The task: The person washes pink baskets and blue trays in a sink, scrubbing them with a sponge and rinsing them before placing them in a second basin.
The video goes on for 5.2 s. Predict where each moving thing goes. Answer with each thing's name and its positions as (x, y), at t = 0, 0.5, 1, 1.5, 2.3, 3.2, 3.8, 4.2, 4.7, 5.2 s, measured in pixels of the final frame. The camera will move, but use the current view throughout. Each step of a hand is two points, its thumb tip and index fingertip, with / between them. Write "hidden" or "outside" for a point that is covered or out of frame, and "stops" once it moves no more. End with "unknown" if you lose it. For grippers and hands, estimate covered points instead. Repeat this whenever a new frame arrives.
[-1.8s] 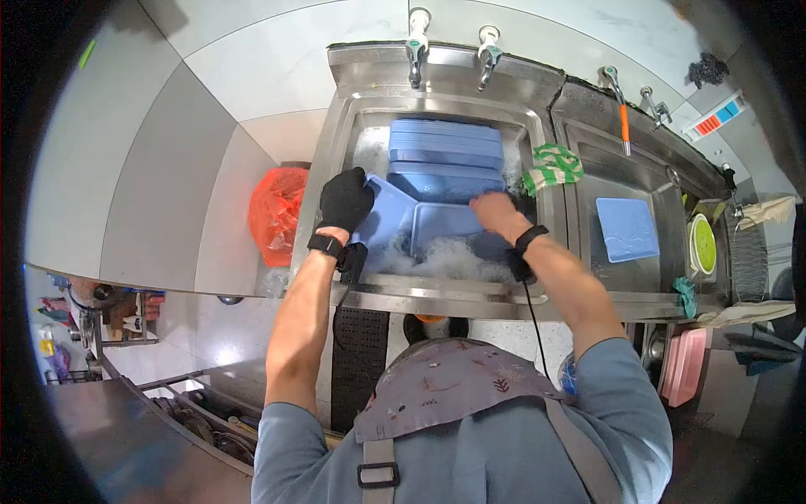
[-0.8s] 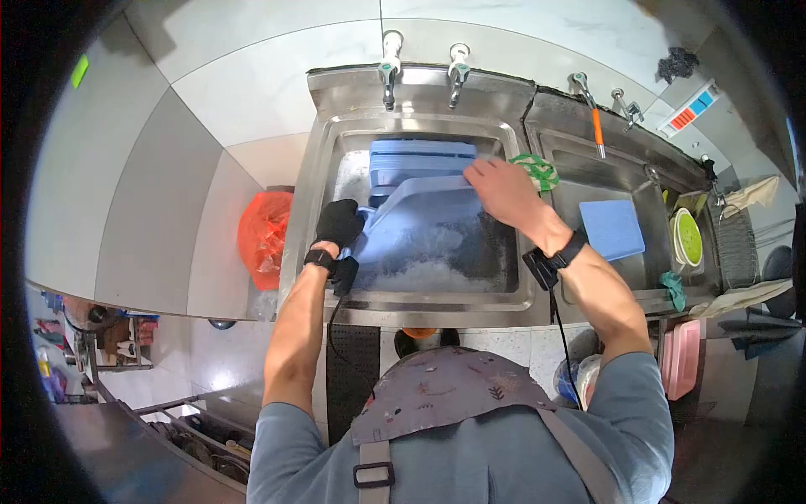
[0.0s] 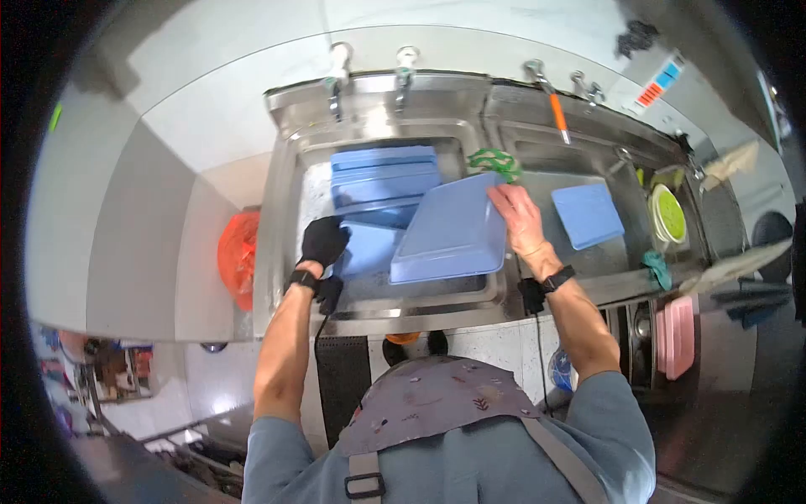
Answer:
blue plastic tray: (451, 232) (518, 188) (624, 205) (594, 207) stops
blue plastic tray: (369, 249) (414, 249) (410, 248) (413, 256) (399, 257) (406, 254) (393, 255) (394, 248) (408, 264) (385, 230)
blue plastic tray: hidden hidden hidden hidden hidden (383, 221) (326, 236) (338, 247) (347, 265) (333, 235)
left hand: (350, 230)/(341, 224) (372, 223)/(361, 220) (370, 226)/(356, 225) (361, 237)/(359, 232) (355, 243)/(361, 234) (356, 236)/(353, 227) (299, 217)/(297, 215) (314, 235)/(310, 235) (330, 245)/(328, 246) (326, 220)/(321, 219)
right hand: (504, 212)/(491, 189) (547, 204)/(544, 203) (627, 234)/(628, 240) (535, 192)/(535, 186) (424, 235)/(423, 231) (431, 224)/(423, 216) (412, 228)/(404, 212) (404, 224)/(399, 218) (408, 230)/(410, 231) (395, 198)/(397, 195)

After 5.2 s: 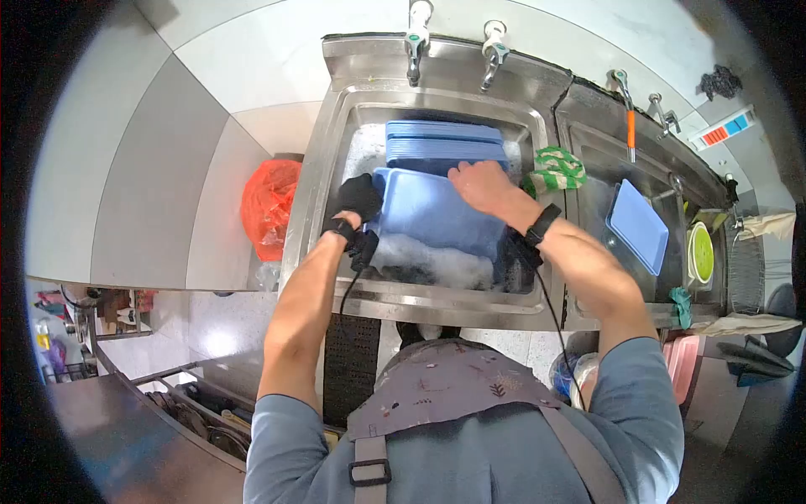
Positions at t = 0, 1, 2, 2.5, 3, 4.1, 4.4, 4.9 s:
blue plastic tray: (443, 214) (454, 243) (474, 224) (501, 229) (517, 235) (622, 236) stops
blue plastic tray: (380, 205) (396, 238) (414, 204) (440, 223) (453, 210) (485, 216) (464, 231) (459, 243)
left hand: (377, 189)/(370, 186) (388, 213)/(386, 207) (376, 184)/(370, 177) (405, 192)/(402, 184) (419, 183)/(416, 174) (441, 189)/(419, 189) (435, 208)/(413, 211) (428, 226)/(420, 219)
right hand: (462, 183)/(463, 179) (463, 206)/(464, 207) (540, 206)/(540, 200) (562, 226)/(569, 221) (577, 229)/(584, 223) (565, 207)/(572, 196) (499, 197)/(502, 193) (488, 215)/(491, 208)

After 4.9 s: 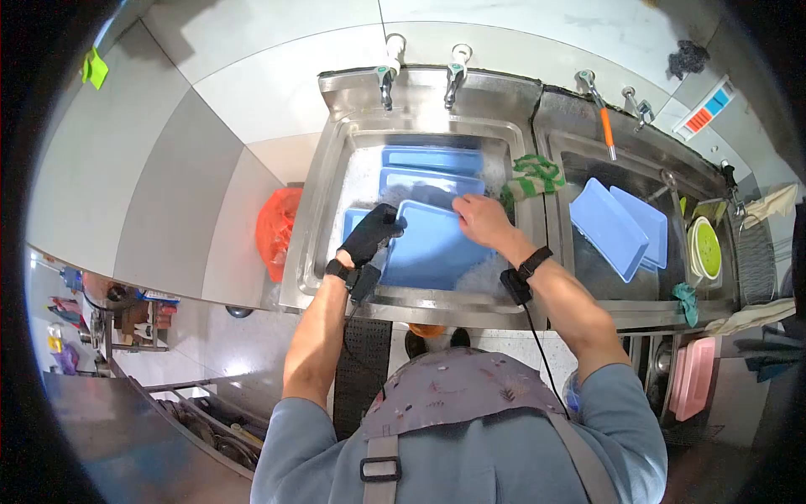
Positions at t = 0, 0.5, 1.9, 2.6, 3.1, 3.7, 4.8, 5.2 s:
blue plastic tray: (436, 246) (435, 251) (440, 252) (446, 232) (440, 249) (444, 235) (442, 260) (444, 231)
blue plastic tray: hidden hidden hidden (428, 190) (435, 202) (426, 189) (440, 211) (421, 186)
left hand: (403, 229)/(398, 224) (395, 216)/(401, 218) (394, 219)/(396, 212) (372, 215)/(380, 208) (384, 224)/(387, 222) (380, 202)/(378, 199) (388, 231)/(386, 229) (377, 191)/(380, 187)
right hand: (461, 219)/(463, 212) (455, 228)/(454, 223) (457, 222)/(458, 224) (468, 202)/(468, 199) (462, 222)/(465, 224) (473, 200)/(474, 202) (464, 229)/(465, 230) (474, 198)/(476, 200)

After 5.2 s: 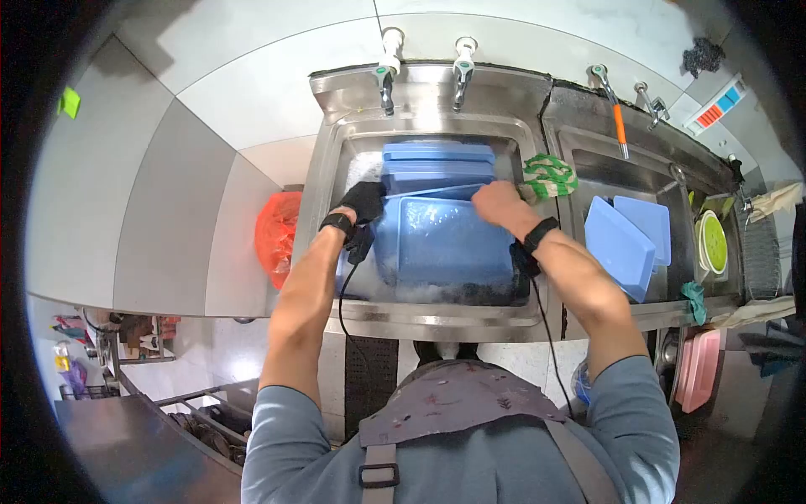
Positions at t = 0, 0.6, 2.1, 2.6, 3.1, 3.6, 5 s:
blue plastic tray: (455, 242) (467, 203) (452, 275) (462, 273) (462, 273) (462, 273) (460, 239)
blue plastic tray: (428, 193) (387, 177) (443, 229) (461, 248) (492, 226) (598, 216) (647, 234)
left hand: (381, 201)/(383, 196) (320, 198)/(325, 185) (362, 242)/(370, 227) (375, 240)/(386, 226) (402, 213)/(411, 190) (531, 199)/(531, 193) (391, 225)/(393, 215)
right hand: (485, 205)/(486, 207) (514, 198)/(514, 189) (492, 220)/(487, 219) (528, 222)/(522, 194) (566, 231)/(566, 211) (627, 260)/(622, 258) (486, 196)/(494, 188)

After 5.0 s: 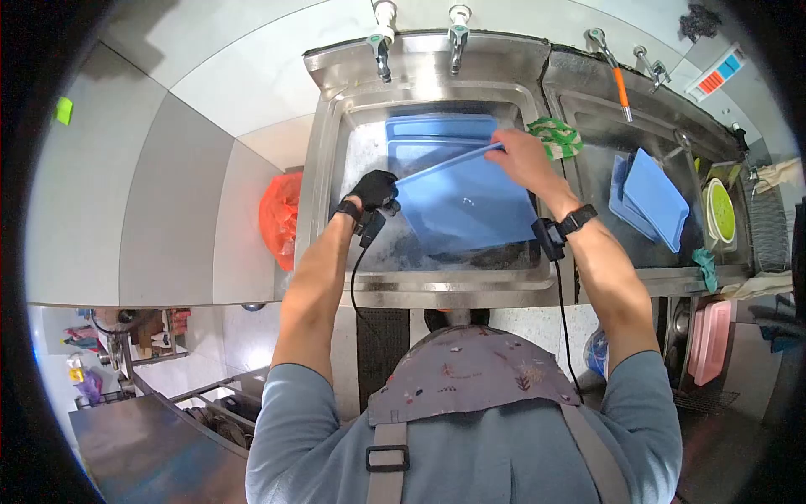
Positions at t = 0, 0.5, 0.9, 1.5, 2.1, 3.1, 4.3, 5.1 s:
blue plastic tray: (466, 202) (462, 191) (442, 205) (446, 227) (447, 217) (436, 173) (444, 176) (428, 226)
left hand: (395, 194)/(396, 185) (404, 173)/(397, 175) (394, 187)/(380, 175) (398, 209)/(398, 188) (390, 201)/(382, 188) (389, 188)/(390, 195) (401, 199)/(395, 208) (382, 235)/(376, 230)
right hand: (490, 156)/(497, 148) (501, 148)/(505, 140) (496, 179)/(494, 176) (495, 205)/(496, 203) (493, 174)/(496, 172) (499, 160)/(514, 172) (499, 169)/(515, 182) (469, 219)/(485, 228)

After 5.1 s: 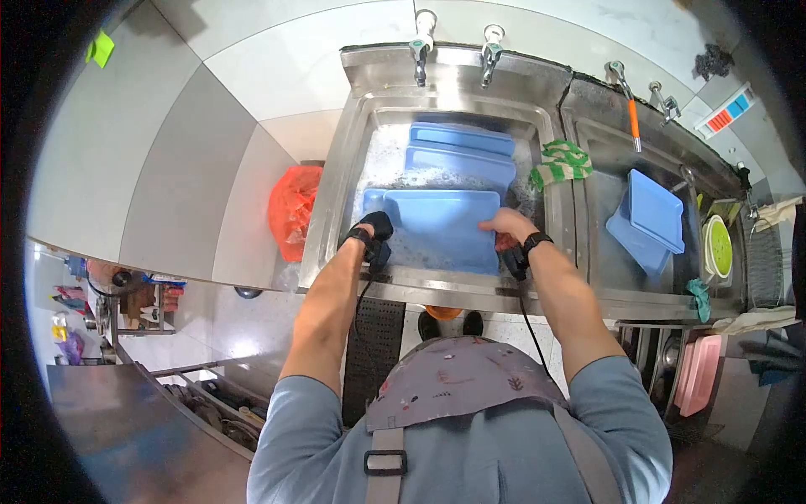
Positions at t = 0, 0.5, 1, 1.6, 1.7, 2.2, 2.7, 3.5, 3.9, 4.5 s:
blue plastic tray: (440, 229) (449, 220) (456, 194) (480, 189) (496, 170) (608, 202) (658, 254) (625, 229) stops
blue plastic tray: (371, 205) (371, 205) (371, 205) (371, 205) (371, 205) (371, 205) (371, 205) (426, 222) (449, 220) (464, 221)
left hand: (393, 232)/(388, 227) (397, 217)/(393, 212) (393, 190)/(394, 176) (399, 185)/(400, 173) (407, 179)/(407, 175) (557, 179)/(539, 179) (623, 229)/(619, 221) (390, 201)/(380, 194) (392, 194)/(387, 194) (410, 205)/(409, 199)
right hand: (480, 226)/(494, 237) (490, 211)/(500, 219) (522, 198)/(519, 180) (541, 203)/(544, 177) (554, 192)/(563, 170) (633, 231)/(639, 231) (647, 254)/(654, 259) (466, 199)/(467, 199) (494, 180)/(497, 180) (515, 195)/(517, 194)

